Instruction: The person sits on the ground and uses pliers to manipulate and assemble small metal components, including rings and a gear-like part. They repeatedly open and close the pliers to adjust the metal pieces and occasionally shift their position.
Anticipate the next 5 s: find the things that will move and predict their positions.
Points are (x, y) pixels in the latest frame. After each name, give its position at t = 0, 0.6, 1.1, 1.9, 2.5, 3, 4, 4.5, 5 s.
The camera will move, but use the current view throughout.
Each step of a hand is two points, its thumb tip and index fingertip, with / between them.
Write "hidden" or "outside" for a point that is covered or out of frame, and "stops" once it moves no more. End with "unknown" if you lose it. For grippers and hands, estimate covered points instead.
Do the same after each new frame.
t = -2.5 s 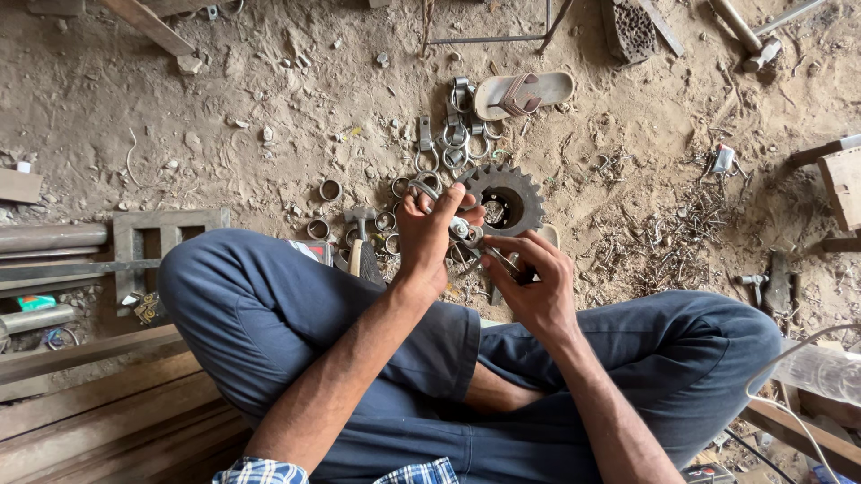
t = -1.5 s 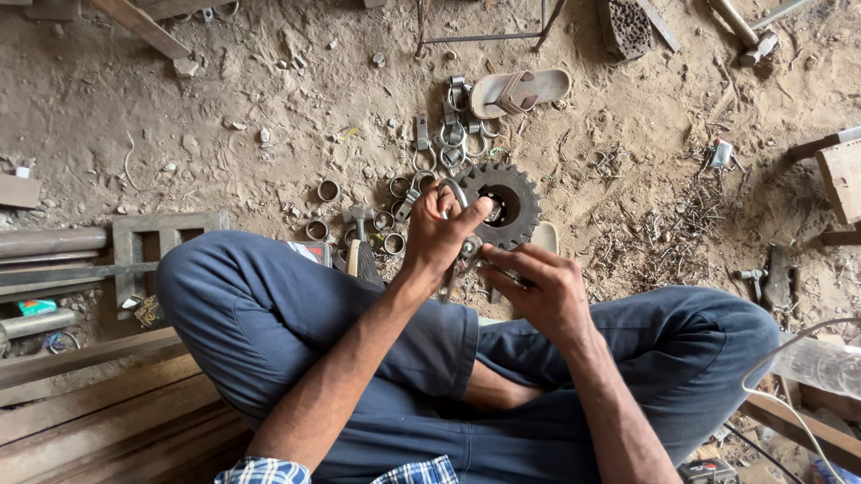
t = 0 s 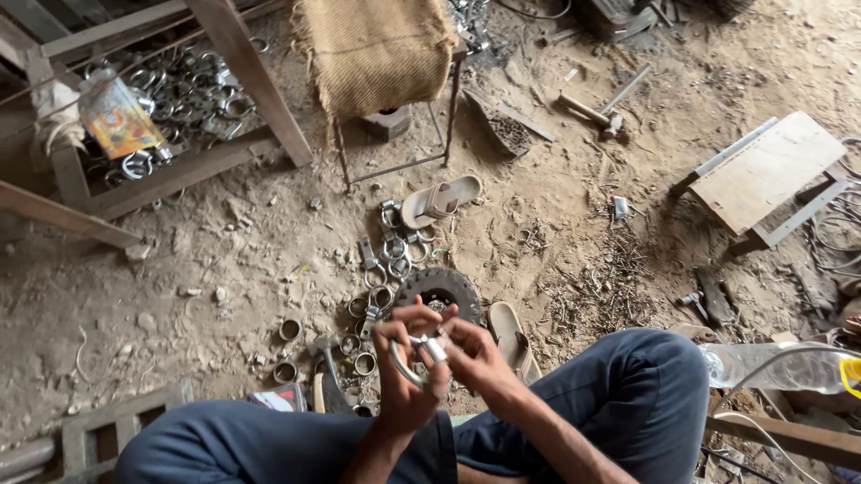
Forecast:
metal ring with hinged flat bracket: (425, 354) (433, 312) (432, 324) (430, 315) (459, 318) (433, 341) (445, 334) (457, 324) (449, 339)
open-ended wrench: hidden (490, 297) (472, 308) (490, 299) (507, 286) (492, 290) (474, 301) (472, 304) (460, 313)
left hand: (445, 357)/(414, 337) (444, 335)/(416, 311) (432, 339)/(398, 316) (449, 329)/(413, 291) (462, 335)/(446, 305) (414, 312)/(438, 326) (442, 318)/(440, 323) (463, 335)/(459, 320) (444, 326)/(450, 311)
right hand: (440, 341)/(436, 345) (467, 320)/(470, 279) (462, 326)/(455, 303) (469, 317)/(470, 294) (488, 295)/(487, 284) (500, 300)/(476, 281) (481, 312)/(480, 294) (480, 316)/(479, 297) (466, 319)/(458, 300)

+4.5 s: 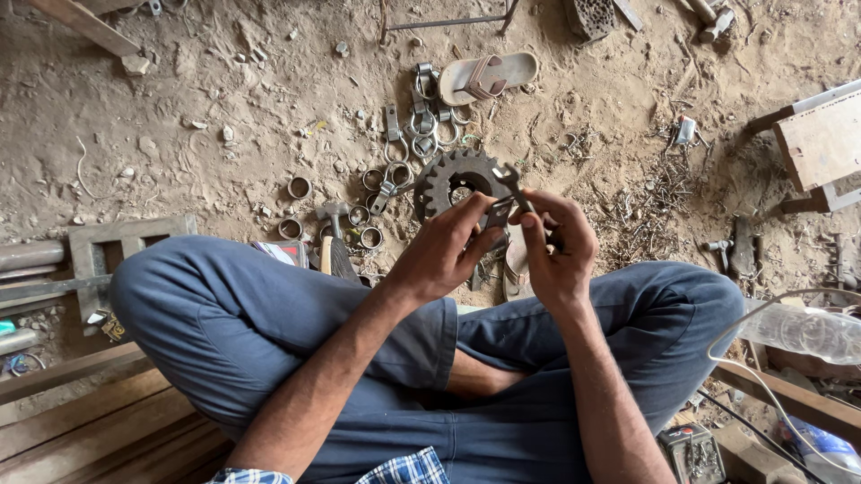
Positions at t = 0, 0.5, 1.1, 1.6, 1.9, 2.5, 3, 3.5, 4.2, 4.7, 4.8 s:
metal ring with hinged flat bracket: (495, 219) (478, 234) (478, 232) (478, 241) (477, 243) (474, 242) (476, 242) (468, 236) (469, 231) (466, 239) (468, 239)
open-ended wrench: (521, 200) (502, 208) (500, 211) (501, 214) (496, 217) (492, 218) (492, 216) (492, 219) (492, 218) (500, 209) (501, 207)
left hand: (500, 233)/(498, 216) (476, 219)/(487, 203) (486, 221)/(489, 207) (491, 217)/(493, 217) (490, 220)/(490, 218) (485, 219)/(490, 213) (485, 220)/(491, 217) (470, 202)/(467, 221) (466, 206)/(470, 204) (463, 196)/(474, 205) (466, 200)/(474, 215)
right hand: (526, 216)/(530, 194) (507, 216)/(503, 193) (509, 218)/(507, 207) (507, 225)/(501, 215) (499, 230)/(496, 219) (497, 223)/(495, 217) (496, 227)/(494, 220) (499, 226)/(495, 214) (498, 226)/(491, 199) stops

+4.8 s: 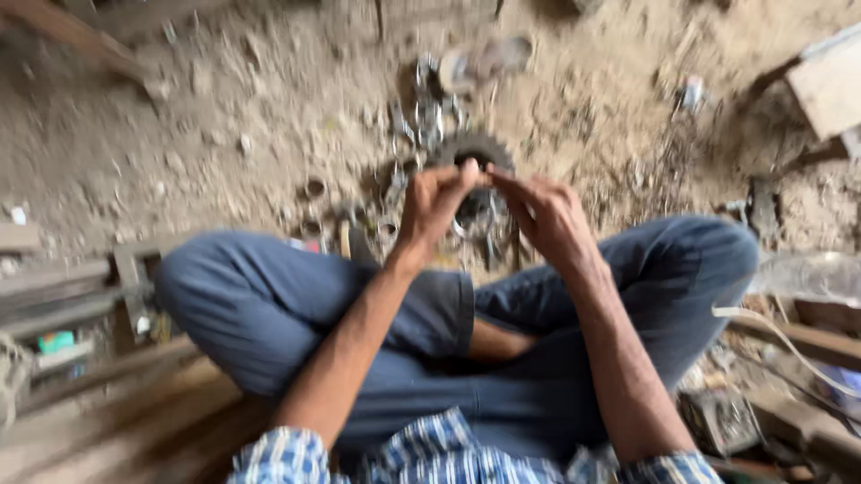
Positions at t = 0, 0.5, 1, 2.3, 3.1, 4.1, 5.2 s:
metal ring with hinged flat bracket: (475, 208) (495, 190) (490, 193) (499, 234) (476, 191) (470, 200) (487, 177)
open-ended wrench: (504, 176) (511, 168) (506, 170) (528, 178) (527, 156) (510, 172) (522, 174)
left hand: (469, 172)/(480, 188) (491, 186)/(493, 195) (502, 180)/(489, 202) (515, 201)/(515, 217) (466, 170)/(467, 173) (443, 156)/(450, 173) (473, 185)/(478, 176)
right hand: (502, 194)/(492, 168) (522, 177)/(517, 163) (520, 180)/(512, 170) (539, 167)/(538, 156) (530, 169)/(521, 162) (483, 192)/(500, 201) (506, 179)/(501, 182)

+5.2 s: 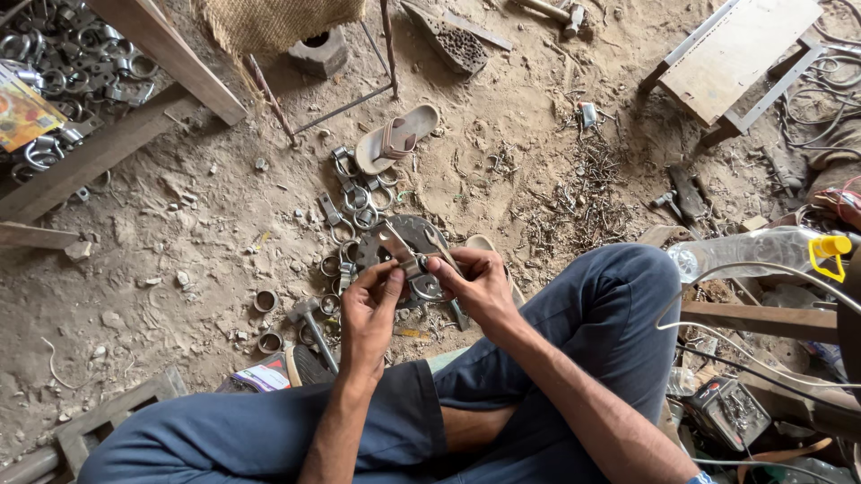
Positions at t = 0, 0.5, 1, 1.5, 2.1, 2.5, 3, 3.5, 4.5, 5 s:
metal ring with hinged flat bracket: (413, 266) (420, 271) (423, 284) (428, 283) (421, 281) (416, 284) (401, 290) (395, 277) (417, 315) (403, 280)
open-ended wrench: (445, 254) (447, 247) (436, 255) (443, 252) (444, 256) (440, 255) (419, 267) (429, 284) (451, 265) (462, 227)
left hand: (402, 278)/(405, 267) (408, 281)/(409, 269) (400, 280)/(407, 287) (403, 278)/(413, 287) (398, 276)/(402, 288) (391, 275)/(404, 286) (376, 272)/(400, 294) (360, 265)/(387, 277) (411, 286)/(417, 313) (382, 279)/(406, 281)
right hand: (431, 265)/(429, 267) (436, 259)/(437, 259) (438, 268)/(438, 282) (440, 262)/(448, 273) (436, 268)/(441, 275) (435, 268)/(435, 281) (425, 282)/(415, 278) (424, 294)/(409, 270) (453, 276)/(440, 256) (469, 238)/(464, 222)

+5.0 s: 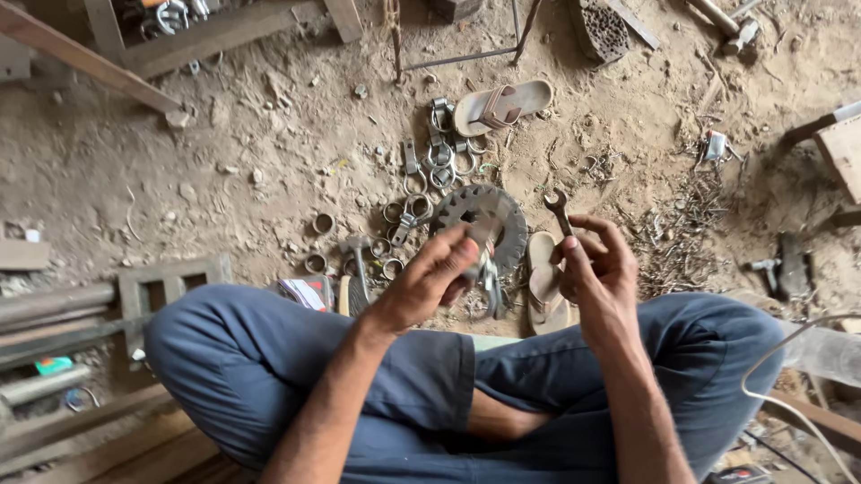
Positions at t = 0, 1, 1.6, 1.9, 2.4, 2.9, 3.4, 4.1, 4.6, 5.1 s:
metal ring with hinged flat bracket: (484, 258) (482, 263) (462, 258) (476, 262) (430, 236) (412, 224) (420, 224) (452, 278) (476, 299) (490, 338)
open-ended wrench: (565, 226) (518, 260) (511, 280) (514, 283) (482, 287) (448, 277) (455, 281) (558, 260) (569, 280) (545, 285)
left hand: (467, 250)/(484, 260) (491, 273)/(486, 252) (471, 264)/(460, 250) (485, 272)/(470, 249) (454, 248)/(442, 241) (391, 218)/(424, 230) (406, 212)/(426, 228) (453, 238)/(458, 273) (488, 263)/(498, 286) (513, 293)/(502, 333)
right hand: (569, 240)/(567, 222) (551, 293)/(535, 267) (540, 286)/(506, 257) (556, 297)/(517, 257) (508, 297)/(474, 262) (453, 309)/(450, 253) (456, 324)/(450, 272) (562, 270)/(557, 246) (586, 251)/(591, 227) (568, 257)/(573, 232)

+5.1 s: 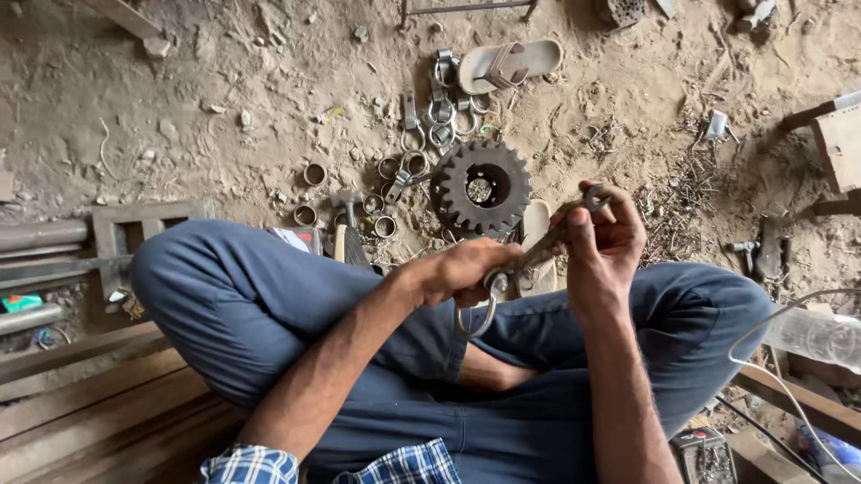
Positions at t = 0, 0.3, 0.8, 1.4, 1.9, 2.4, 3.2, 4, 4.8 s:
metal ring with hinged flat bracket: (490, 289) (490, 319) (484, 333) (502, 300) (513, 270) (514, 267) (506, 267) (497, 311) (510, 272)
open-ended wrench: (552, 238) (534, 261) (509, 286) (536, 255) (551, 236) (555, 231) (565, 229) (534, 262) (554, 239)
left hand: (517, 247)/(503, 284) (521, 287)/(500, 309) (523, 301)/(501, 320) (530, 258)/(508, 296) (520, 229)/(507, 268) (512, 220)/(503, 261) (512, 221)/(519, 265) (530, 268)/(518, 302) (518, 226)/(516, 261)
right hand: (579, 210)/(586, 186) (550, 230)/(548, 201) (506, 269)/(499, 237) (544, 225)/(550, 209) (568, 207)/(582, 183) (576, 200)/(589, 179) (607, 194)/(610, 177) (550, 221)/(551, 206) (586, 200)/(590, 189)

